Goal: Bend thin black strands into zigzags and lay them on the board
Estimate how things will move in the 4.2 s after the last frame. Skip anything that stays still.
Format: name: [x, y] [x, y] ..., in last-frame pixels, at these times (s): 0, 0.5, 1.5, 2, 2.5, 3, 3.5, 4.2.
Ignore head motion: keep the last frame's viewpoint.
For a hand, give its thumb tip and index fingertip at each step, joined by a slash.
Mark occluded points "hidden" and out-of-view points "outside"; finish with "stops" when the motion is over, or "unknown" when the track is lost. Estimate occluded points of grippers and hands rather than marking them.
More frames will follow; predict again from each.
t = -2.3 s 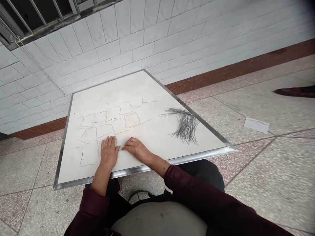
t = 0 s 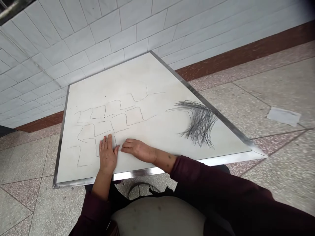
thin black strand: [116, 141] [115, 139] [113, 145] [116, 176] [119, 186] [121, 194] [123, 193] [125, 192]
left hand: [117, 144]/[111, 133] [114, 144]/[110, 134] [105, 157]/[103, 150] [114, 177]/[113, 165] [118, 191]/[116, 170] [117, 196]/[114, 172] [117, 198]/[113, 174] [111, 193]/[105, 173]
right hand: [124, 149]/[120, 151] [122, 147]/[119, 146] [120, 151]/[119, 152] [123, 180]/[118, 177] [128, 191]/[122, 187] [134, 199]/[127, 196] [139, 199]/[128, 194] [152, 194]/[143, 191]

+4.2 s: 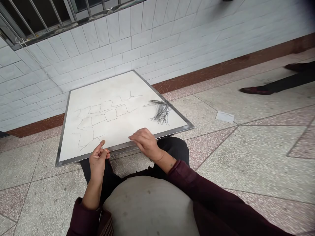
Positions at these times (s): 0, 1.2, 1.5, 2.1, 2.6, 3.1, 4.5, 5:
thin black strand: [117, 145] [117, 151] [116, 145] [108, 130] [107, 128] stops
left hand: [108, 148]/[104, 141] [114, 150]/[111, 144] [114, 140]/[111, 137] [111, 137]/[108, 136] [112, 138]/[112, 138] [113, 138]/[113, 138] [114, 145]/[114, 142] [120, 142]/[121, 141]
right hand: [132, 140]/[127, 138] [126, 154]/[120, 153] [122, 144]/[119, 144] [118, 135]/[116, 135] [117, 133]/[115, 133] [116, 132]/[114, 132] [146, 125]/[142, 124] [156, 105]/[156, 106]

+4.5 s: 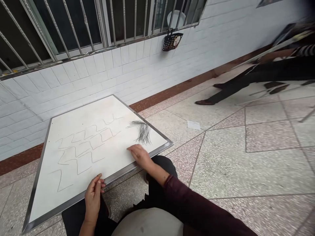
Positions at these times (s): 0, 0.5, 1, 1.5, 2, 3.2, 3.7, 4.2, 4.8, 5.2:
thin black strand: hidden hidden hidden hidden [129, 133] [114, 152] [115, 154] [114, 154] [112, 155] [110, 158]
left hand: [101, 180]/[101, 175] [108, 175]/[109, 172] [107, 175]/[109, 172] [107, 177]/[109, 173] [107, 178]/[109, 174] [108, 156]/[109, 151] [110, 157]/[110, 148] [108, 156]/[105, 147] [107, 158]/[101, 151] [110, 157]/[107, 154]
right hand: [131, 150]/[127, 149] [137, 126]/[137, 127] [137, 128]/[137, 128] [136, 131]/[136, 130] [129, 133]/[129, 132] [118, 151]/[117, 151] [121, 153]/[118, 153] [119, 153]/[118, 153] [117, 156]/[116, 154] [113, 162]/[110, 157]

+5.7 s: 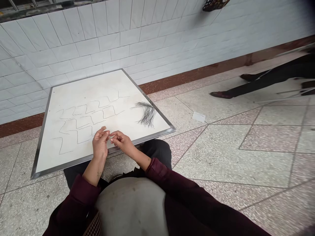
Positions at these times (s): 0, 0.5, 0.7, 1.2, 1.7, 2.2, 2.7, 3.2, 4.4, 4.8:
thin black strand: [110, 136] [110, 138] [110, 138] [110, 140] [109, 140] [112, 141] [113, 141] [114, 141] [116, 141] [117, 142]
left hand: [109, 131]/[105, 127] [109, 131]/[104, 127] [108, 131]/[104, 128] [108, 133]/[104, 129] [109, 136]/[106, 131] [114, 138]/[110, 132] [113, 138]/[110, 133] [109, 136]/[105, 131] [117, 141]/[110, 134] [118, 142]/[113, 136]
right hand: [111, 140]/[111, 137] [111, 140]/[111, 139] [111, 140]/[111, 140] [110, 142]/[111, 141] [110, 145]/[109, 143] [116, 143]/[113, 144] [116, 143]/[113, 145] [118, 138]/[119, 135] [121, 139]/[119, 135] [123, 138]/[121, 137]

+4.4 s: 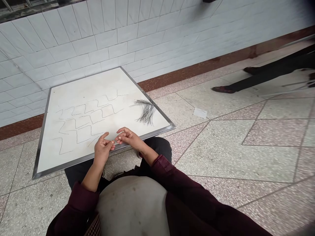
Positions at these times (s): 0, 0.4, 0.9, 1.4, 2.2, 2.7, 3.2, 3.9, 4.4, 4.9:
thin black strand: [115, 140] [115, 141] [115, 144] [116, 145] [117, 144] [119, 144] [112, 142] [115, 130] [108, 125] [110, 127]
left hand: [115, 140]/[109, 133] [116, 141]/[112, 135] [115, 142]/[110, 134] [114, 145]/[109, 136] [116, 147]/[111, 137] [115, 147]/[111, 137] [119, 146]/[113, 135] [116, 148]/[113, 141] [112, 147]/[111, 141] [102, 140]/[101, 135]
right hand: [119, 138]/[118, 134] [121, 137]/[119, 135] [120, 135]/[119, 135] [121, 141]/[118, 139] [122, 141]/[119, 142] [126, 137]/[123, 138] [113, 145]/[112, 143] [120, 130]/[119, 130] [111, 127]/[112, 127] [117, 126]/[114, 125]

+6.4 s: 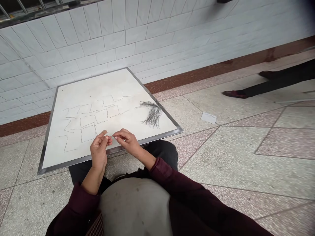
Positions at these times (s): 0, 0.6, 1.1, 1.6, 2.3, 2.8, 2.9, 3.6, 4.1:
thin black strand: [112, 136] [112, 138] [111, 140] [112, 142] [114, 145] [113, 147] [113, 148] [114, 149] [122, 132]
left hand: [108, 136]/[106, 131] [107, 136]/[104, 132] [104, 137]/[101, 131] [105, 139]/[103, 132] [112, 142]/[110, 135] [114, 147]/[110, 135] [114, 148]/[110, 136] [116, 149]/[110, 137] [117, 153]/[111, 140]
right hand: [115, 137]/[113, 136] [115, 139]/[114, 138] [116, 143]/[114, 141] [116, 141]/[116, 143] [113, 144]/[116, 148] [112, 146]/[115, 150] [113, 146]/[115, 150] [115, 146]/[117, 150] [126, 137]/[126, 141]

